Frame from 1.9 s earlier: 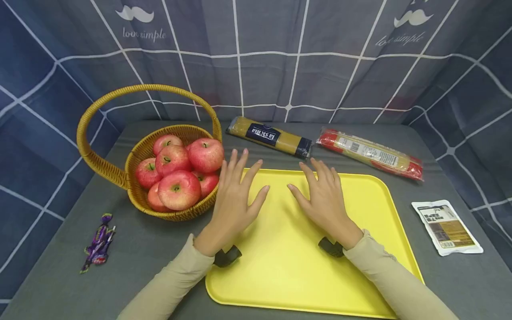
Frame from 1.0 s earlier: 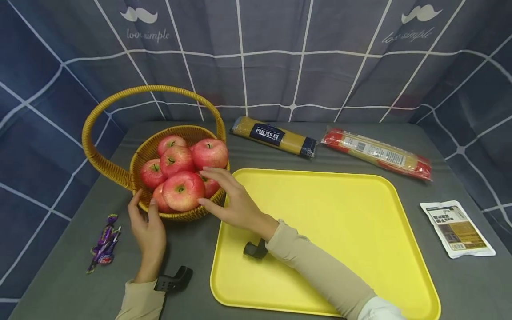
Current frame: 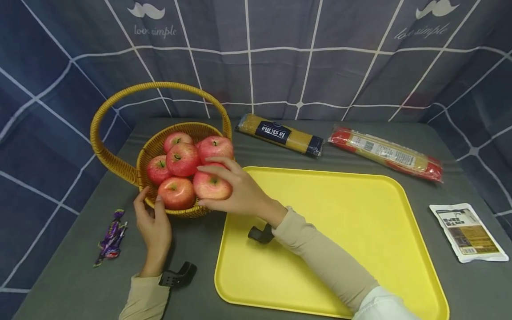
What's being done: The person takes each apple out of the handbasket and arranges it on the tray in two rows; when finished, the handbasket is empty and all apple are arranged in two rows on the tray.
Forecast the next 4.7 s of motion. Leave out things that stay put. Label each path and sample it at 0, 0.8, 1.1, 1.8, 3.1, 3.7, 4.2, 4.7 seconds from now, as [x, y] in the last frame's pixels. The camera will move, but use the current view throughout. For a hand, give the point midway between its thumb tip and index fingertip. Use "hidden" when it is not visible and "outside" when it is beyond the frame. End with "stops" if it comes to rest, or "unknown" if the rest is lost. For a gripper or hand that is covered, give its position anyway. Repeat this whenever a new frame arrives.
red apple: [212, 182] [249, 179] stops
red apple: [215, 151] [215, 151] [215, 151] [215, 153] [291, 179] stops
right hand: [196, 188] [238, 176] [227, 162] [202, 154] [284, 183] [280, 175] [205, 163] [160, 166]

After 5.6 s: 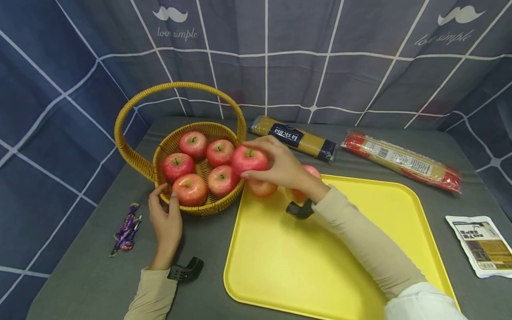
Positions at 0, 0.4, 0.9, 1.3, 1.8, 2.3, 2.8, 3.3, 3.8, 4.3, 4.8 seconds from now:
red apple: [250, 161] [330, 163] [351, 187] stops
red apple: [223, 180] [223, 180] [223, 180] [223, 180] [223, 180] [222, 182] [220, 176] [245, 170] [369, 177] [409, 199] [408, 198]
right hand: [241, 160] [327, 158] [348, 182] [347, 181] [268, 167] [207, 171] [206, 173] [232, 172] [357, 178] [403, 192] [400, 185]

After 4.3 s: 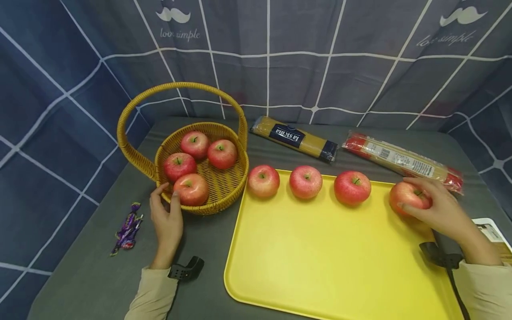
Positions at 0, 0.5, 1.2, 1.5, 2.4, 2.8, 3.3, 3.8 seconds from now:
red apple: [191, 190] [191, 190] [191, 190] [191, 190] [198, 172] [243, 222] [254, 248] [254, 248]
right hand: [405, 193] [402, 186] [258, 175] [196, 182] [185, 176] [231, 232] [244, 259] [239, 230]

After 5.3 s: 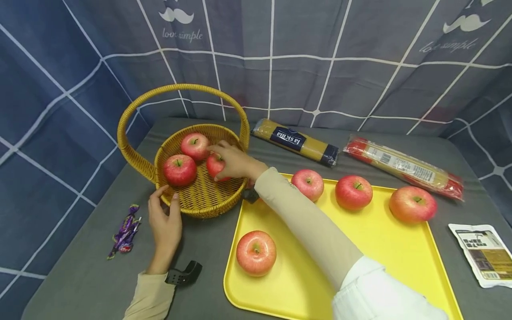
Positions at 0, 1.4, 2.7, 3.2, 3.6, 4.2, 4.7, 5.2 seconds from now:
red apple: [220, 165] [315, 254] [321, 261] stops
red apple: [180, 170] [180, 170] [180, 170] [180, 170] [181, 171] [186, 188] [203, 161] [323, 198]
red apple: [195, 147] [195, 147] [195, 147] [199, 147] [203, 161] stops
right hand: [206, 164] [305, 267] [234, 150] [192, 133] [176, 158] [171, 184] [191, 158] [314, 203]

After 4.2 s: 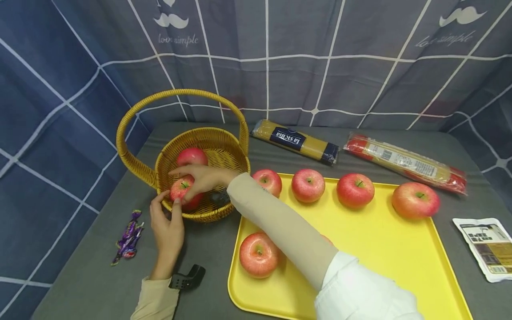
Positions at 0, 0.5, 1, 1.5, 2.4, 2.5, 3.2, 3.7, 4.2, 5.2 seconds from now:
red apple: [186, 192] [201, 164] [322, 198] [373, 263] stops
red apple: [192, 161] [192, 161] [192, 161] [192, 161] [192, 161] [192, 161] [192, 161] [195, 164] [180, 181] [178, 176]
right hand: [171, 188] [190, 162] [314, 202] [365, 267] [361, 209] [336, 197] [204, 148] [192, 154] [182, 184] [167, 174]

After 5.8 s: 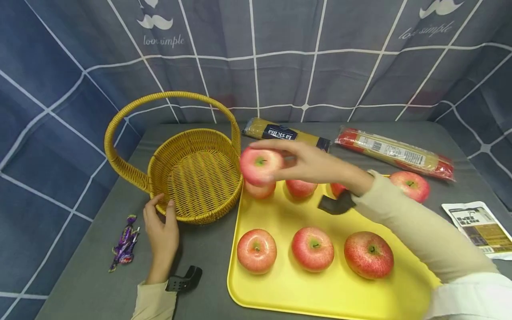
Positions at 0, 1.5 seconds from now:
red apple: [262, 164] [437, 262]
right hand: [258, 164] [437, 263]

